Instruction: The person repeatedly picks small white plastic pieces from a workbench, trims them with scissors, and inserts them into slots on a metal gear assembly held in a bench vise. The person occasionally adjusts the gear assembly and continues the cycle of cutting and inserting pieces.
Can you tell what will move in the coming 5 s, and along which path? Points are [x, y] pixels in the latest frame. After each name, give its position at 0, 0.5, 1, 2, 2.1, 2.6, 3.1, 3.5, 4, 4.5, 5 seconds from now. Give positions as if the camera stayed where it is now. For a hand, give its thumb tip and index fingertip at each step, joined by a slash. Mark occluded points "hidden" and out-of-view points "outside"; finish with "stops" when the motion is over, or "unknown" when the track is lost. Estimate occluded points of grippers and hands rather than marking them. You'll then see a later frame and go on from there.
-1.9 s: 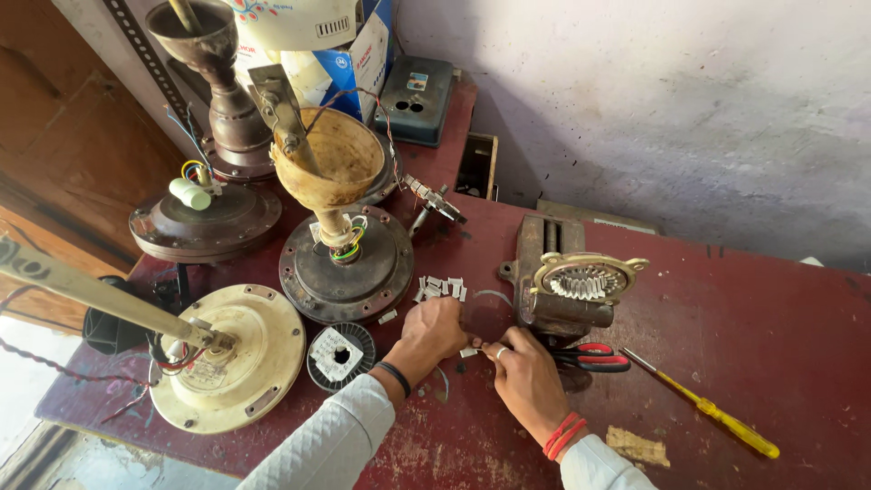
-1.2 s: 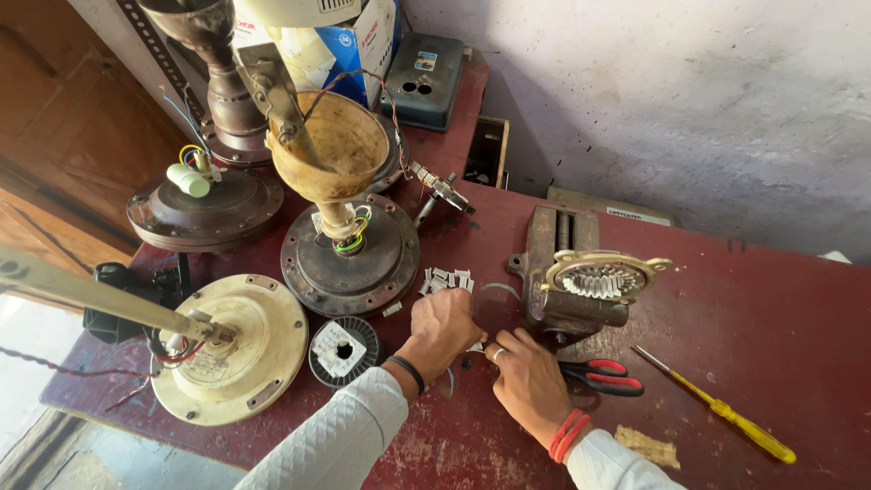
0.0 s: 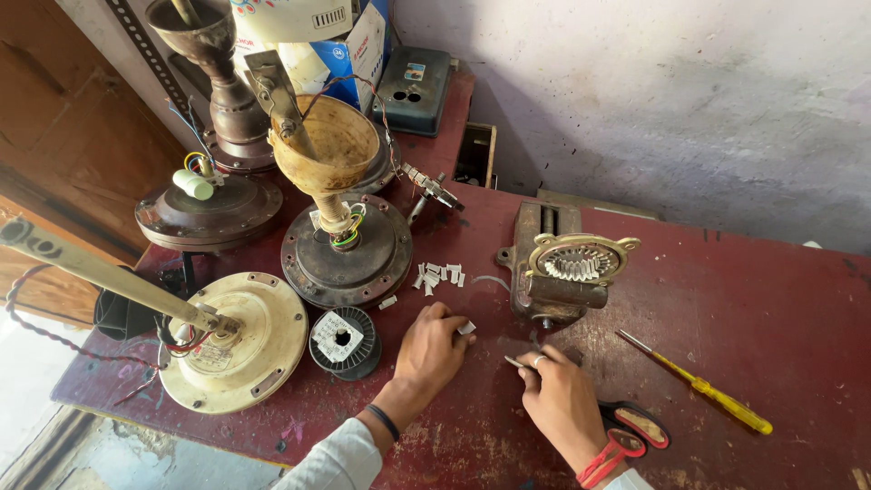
red and black handled scissors: [599, 412] [628, 418] [563, 404] [568, 418] [564, 427] [668, 465] [679, 450] stops
small white plastic piece: [465, 328] [473, 340] [473, 340] [487, 354] [486, 360] [474, 360] [542, 339] [552, 322] [546, 318] [550, 315] [566, 316]
left hand: [468, 336]/[464, 326] [474, 348]/[467, 333] [473, 349]/[465, 334] [466, 349]/[464, 328] [468, 351]/[463, 332] [469, 366]/[473, 347] [542, 333]/[546, 328] [543, 324]/[547, 316] [527, 320]/[540, 310] [548, 319]/[553, 310] [558, 316]/[564, 310]
right hand: [527, 370]/[523, 364] [568, 360]/[569, 350] [491, 358]/[495, 353] [493, 362]/[498, 363] [489, 360]/[497, 361] [593, 391]/[599, 389] [542, 360]/[549, 332] [562, 331]/[549, 324] [550, 334]/[553, 302] [559, 330]/[557, 311] [569, 335]/[579, 307]

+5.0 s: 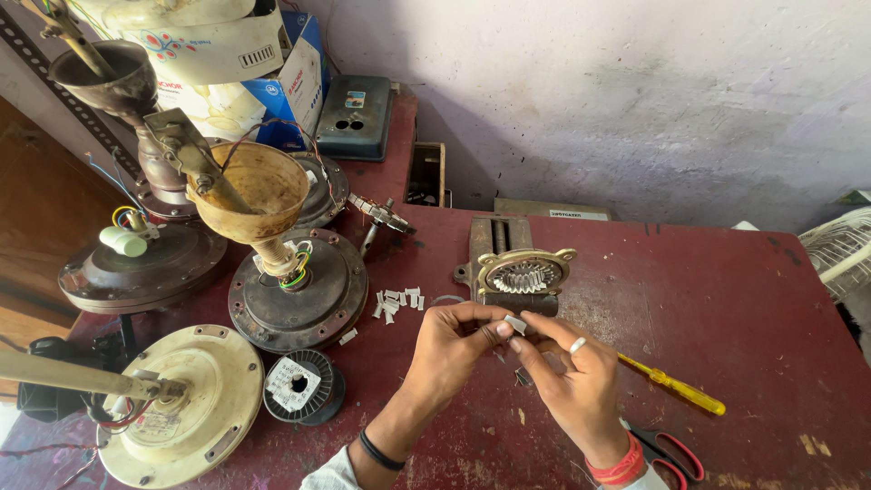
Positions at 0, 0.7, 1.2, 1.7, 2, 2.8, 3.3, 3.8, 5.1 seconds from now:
small white plastic piece: [516, 324] [549, 290] [547, 286] [540, 285] [544, 288] [545, 284] hidden hidden hidden
left hand: [508, 326]/[514, 319] [501, 288]/[490, 238] [503, 293]/[493, 251] [504, 304]/[490, 252] [475, 328]/[451, 272] [442, 356]/[433, 321] [443, 357]/[434, 322] [435, 358]/[434, 339] [392, 385]/[404, 359]
right hand: [520, 343]/[527, 315] [556, 301]/[559, 294] [544, 296]/[549, 289] [539, 295]/[542, 282] [543, 302]/[549, 283] [547, 287]/[555, 276] [544, 284]/[552, 277] [563, 299]/[571, 275] [473, 404]/[472, 387]

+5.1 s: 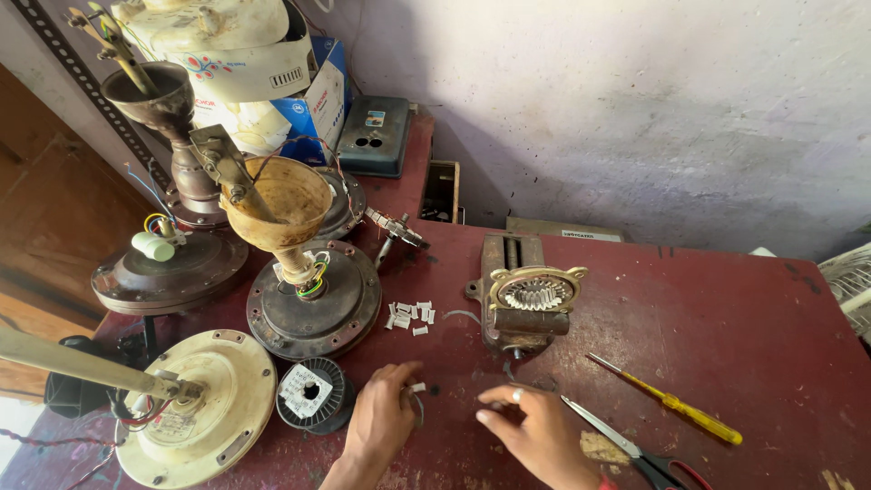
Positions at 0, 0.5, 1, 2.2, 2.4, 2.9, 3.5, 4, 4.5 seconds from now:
red and black handled scissors: [633, 452] [633, 452] [633, 452] [544, 421] [543, 418] [534, 403] [530, 399] [534, 417] [531, 420]
small white plastic piece: [418, 388] [419, 381] [471, 380] [452, 374] stops
left hand: [403, 394]/[415, 368] [416, 375]/[416, 356] [462, 370]/[466, 361] [443, 366]/[433, 360] [446, 363]/[435, 356] [457, 367]/[433, 371] [464, 362]/[444, 338] [459, 365]/[440, 349] [459, 363]/[442, 347]
right hand: [483, 417]/[483, 399] [425, 409]/[428, 385] [502, 405]/[510, 390] [481, 387]/[473, 373] [484, 392]/[473, 378] [489, 403]/[470, 371] [488, 405]/[475, 377] [489, 406]/[473, 383] [487, 410]/[473, 384]

